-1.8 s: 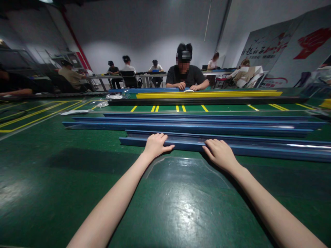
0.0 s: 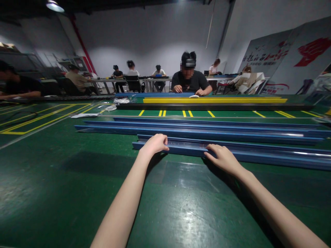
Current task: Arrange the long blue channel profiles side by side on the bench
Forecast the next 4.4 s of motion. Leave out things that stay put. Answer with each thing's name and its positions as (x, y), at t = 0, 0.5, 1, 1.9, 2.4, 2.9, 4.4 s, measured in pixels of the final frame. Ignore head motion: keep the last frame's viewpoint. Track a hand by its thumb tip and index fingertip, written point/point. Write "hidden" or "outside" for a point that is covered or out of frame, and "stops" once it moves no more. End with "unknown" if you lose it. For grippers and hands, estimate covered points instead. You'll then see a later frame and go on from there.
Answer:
long blue channel profile: (244, 153) (241, 153) (237, 154) (225, 153) (219, 152) (218, 152) (216, 152)
left hand: (168, 150)/(166, 147) (167, 150)/(166, 147) (167, 154)/(165, 150) (154, 153)/(152, 149) (154, 153)/(152, 150) (155, 153)/(152, 151) (155, 152)/(144, 152)
right hand: (206, 153)/(205, 151) (179, 150)/(179, 149) (178, 153)/(181, 154) (166, 153)/(169, 152) stops

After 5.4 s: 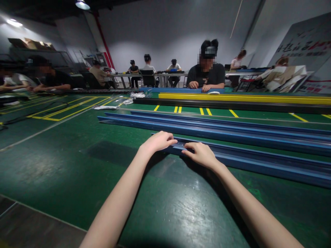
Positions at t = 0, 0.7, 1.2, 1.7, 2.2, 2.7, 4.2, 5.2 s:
long blue channel profile: (249, 159) (298, 170) (312, 172) (273, 160) (240, 153) (230, 151) (226, 139) (222, 132)
left hand: (177, 141)/(173, 144) (221, 144)/(216, 147) (228, 147)/(222, 149) (202, 140)/(199, 143) (180, 133)/(178, 138) (195, 137)/(193, 139) (190, 129)/(187, 128) (187, 124)/(185, 125)
right hand: (183, 151)/(183, 152) (234, 154)/(232, 155) (248, 153)/(243, 149) (252, 161)/(252, 146) (231, 155)/(233, 144) (207, 151)/(213, 140) (229, 138)/(230, 136) (226, 131)/(226, 131)

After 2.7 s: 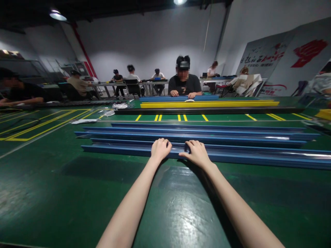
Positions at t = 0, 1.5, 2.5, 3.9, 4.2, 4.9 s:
long blue channel profile: (192, 152) (192, 143) (190, 137) stops
left hand: (170, 142)/(169, 145) (166, 136)/(165, 135) (164, 131)/(163, 133) (173, 127)/(171, 128) (180, 127)/(179, 121) (185, 130)/(181, 122)
right hand: (179, 154)/(185, 144) (198, 140)/(200, 139) (196, 135)/(197, 134) (202, 129)/(202, 130) (198, 127)/(199, 123) (195, 128)/(196, 122)

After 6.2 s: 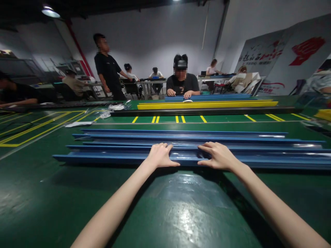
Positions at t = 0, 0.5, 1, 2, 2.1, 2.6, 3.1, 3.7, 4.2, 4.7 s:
long blue channel profile: (194, 158) (195, 162) (194, 158) (195, 152) (196, 152) (197, 154) (200, 157) (200, 156) (197, 156) (183, 158)
left hand: (179, 166)/(172, 148) (180, 170)/(174, 152) (180, 162)/(173, 149) (174, 156)/(167, 145) (174, 156)/(167, 145) (173, 156)/(168, 144) (174, 157)/(168, 145) (205, 150)/(202, 149) (208, 151)/(203, 150) (184, 151)/(183, 151)
right hand: (198, 163)/(197, 148) (198, 168)/(198, 152) (200, 162)/(204, 151) (191, 156)/(198, 146) (191, 156)/(198, 146) (191, 157)/(198, 146) (209, 153)/(207, 147) (213, 158)/(218, 148) (213, 159)/(217, 148) (198, 162)/(200, 150)

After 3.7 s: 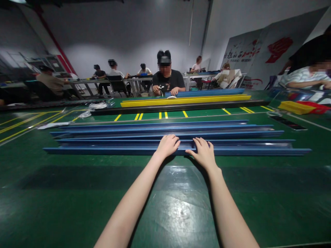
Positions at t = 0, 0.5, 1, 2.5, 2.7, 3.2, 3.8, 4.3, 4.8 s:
long blue channel profile: (176, 148) (173, 148) (159, 151) (112, 151) (102, 152) (97, 152) (98, 152) (101, 151) (102, 151)
left hand: (180, 142)/(179, 141) (183, 142)/(180, 142) (161, 145)/(161, 145) (157, 143)/(157, 145) (147, 144)/(149, 145) (143, 143)/(143, 145) (173, 143)/(171, 144) (172, 143)/(170, 144) (171, 143)/(171, 144)
right hand: (187, 148)/(193, 139) (187, 149)/(192, 140) (173, 153)/(175, 142) (179, 151)/(181, 141) (181, 153)/(184, 141) (181, 154)/(187, 142) (182, 152)/(187, 141) (185, 152)/(186, 141) (189, 166)/(192, 167)

